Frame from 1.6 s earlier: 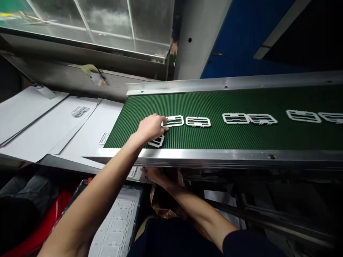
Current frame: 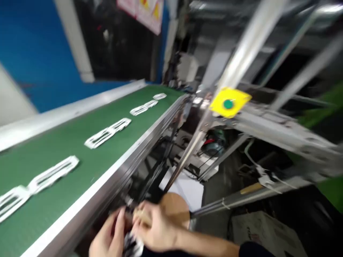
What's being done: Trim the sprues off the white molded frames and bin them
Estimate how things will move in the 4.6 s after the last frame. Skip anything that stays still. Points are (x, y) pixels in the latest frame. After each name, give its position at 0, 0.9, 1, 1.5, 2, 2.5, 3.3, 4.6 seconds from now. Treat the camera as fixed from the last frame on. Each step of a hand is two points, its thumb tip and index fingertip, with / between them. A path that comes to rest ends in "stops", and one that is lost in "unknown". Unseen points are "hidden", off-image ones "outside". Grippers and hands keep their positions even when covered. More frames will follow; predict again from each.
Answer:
white molded plastic frame: (132, 245) (119, 245) (119, 245) (119, 243) (117, 246) outside outside outside
cutting pliers with tan handles: (140, 216) (143, 200) (144, 202) (143, 201) (141, 202) (136, 242) (144, 242) (138, 254)
right hand: (136, 224)/(136, 219) (138, 220)/(138, 215) (137, 227)/(137, 216) (137, 226)/(138, 213) (134, 226)/(136, 214) outside/(131, 251) (153, 242)/(141, 239) (146, 237)/(142, 235)

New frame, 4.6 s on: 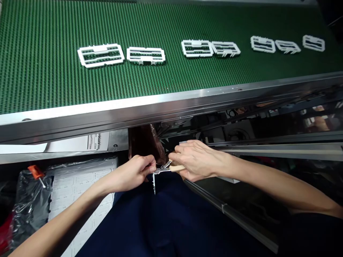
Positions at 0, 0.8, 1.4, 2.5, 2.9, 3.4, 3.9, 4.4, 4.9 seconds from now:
white molded plastic frame: (154, 181) (154, 172) (150, 174) (149, 169) (143, 167) (141, 167) outside (27, 19) (131, 142)
white molded plastic frame: (101, 55) (101, 55) (101, 55) (101, 55) (101, 55) (101, 55) (101, 55) (87, 56) (166, 145)
cutting pliers with tan handles: (170, 168) (177, 155) (173, 159) (168, 148) (184, 145) (178, 149) (170, 153) (175, 154) (203, 133)
left hand: (155, 169)/(148, 173) (155, 162)/(160, 156) (155, 160)/(161, 157) (151, 154)/(160, 150) (140, 151)/(155, 148) (136, 150)/(151, 146) (59, 92)/(67, 85) (67, 42)/(58, 42) (155, 138)/(157, 132)
right hand: (182, 167)/(179, 162) (182, 159)/(182, 157) (180, 163)/(177, 155) (162, 155)/(164, 153) (177, 151)/(178, 144) (173, 154)/(173, 150) (167, 158)/(167, 155) (171, 158)/(171, 157) (185, 145)/(189, 143)

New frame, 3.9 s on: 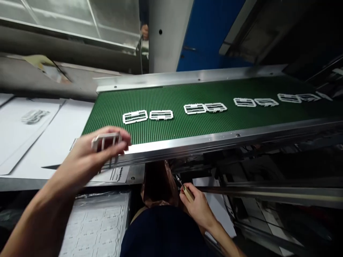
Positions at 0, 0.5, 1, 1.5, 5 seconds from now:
white molded plastic frame: (106, 148) (118, 108) (158, 174) (163, 183) hidden
white molded plastic frame: (135, 116) (134, 116) (182, 179) (190, 180) hidden
cutting pliers with tan handles: (185, 189) (190, 190) (212, 170) (217, 176) (264, 200)
left hand: (131, 145)/(132, 139) (130, 115)/(125, 115) (175, 172)/(175, 168) (178, 175)/(176, 179) unknown
right hand: (182, 193)/(182, 191) (185, 194)/(186, 193) (198, 180)/(201, 179) (203, 182)/(205, 180) (276, 211)/(271, 201)

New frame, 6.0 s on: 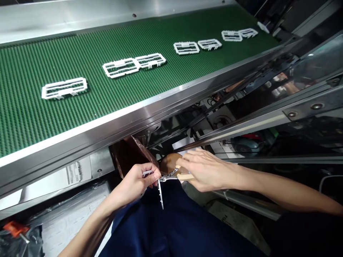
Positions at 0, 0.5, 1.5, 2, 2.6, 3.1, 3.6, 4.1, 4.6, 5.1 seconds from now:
white molded plastic frame: (146, 174) (148, 179) (139, 186) (136, 187) (134, 193) (133, 194) (134, 198) (129, 203) stops
white molded plastic frame: (160, 193) (163, 195) (155, 189) (144, 183) (136, 186) (135, 188) (133, 187) (135, 189) stops
cutting pliers with tan handles: (177, 175) (179, 176) (164, 165) (161, 157) (159, 163) (160, 164) (149, 153) (133, 162) (133, 166) (134, 169)
left hand: (165, 173)/(158, 182) (167, 175)/(162, 182) (156, 168)/(153, 172) (132, 170)/(149, 163) (127, 170)/(146, 172) (128, 172)/(146, 176) (128, 169)/(144, 169) (136, 168)/(148, 176) (138, 167)/(148, 174) (139, 169)/(148, 176)
right hand: (188, 176)/(185, 171) (193, 176)/(187, 172) (157, 183)/(159, 175) (149, 171)/(154, 166) (161, 165)/(160, 159) (165, 166)/(165, 163) (150, 161)/(151, 159) (142, 169)/(137, 165) (146, 170)/(137, 167) (145, 172)/(139, 169)

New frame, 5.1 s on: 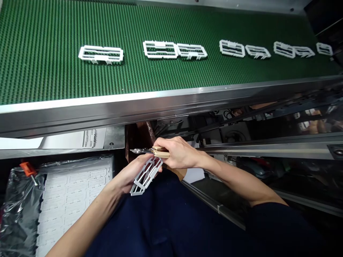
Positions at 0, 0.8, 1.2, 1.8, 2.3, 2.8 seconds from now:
white molded plastic frame: (139, 181) (137, 168) (136, 167) (136, 166) (131, 165) (131, 162)
white molded plastic frame: (148, 172) (140, 157) (138, 156) (145, 154) (157, 150) (139, 154)
cutting pliers with tan handles: (152, 152) (177, 146) (170, 148) (156, 154) (169, 147) (151, 152)
left hand: (156, 154)/(162, 163) (135, 142)/(150, 142) (132, 142)/(147, 140) (140, 141)/(144, 141) (129, 140)/(139, 142) (123, 139)/(137, 139)
right hand: (161, 159)/(157, 153) (173, 152)/(173, 151) (165, 154)/(169, 154) (147, 166)/(153, 158) (167, 145)/(160, 154) (140, 167)/(147, 157)

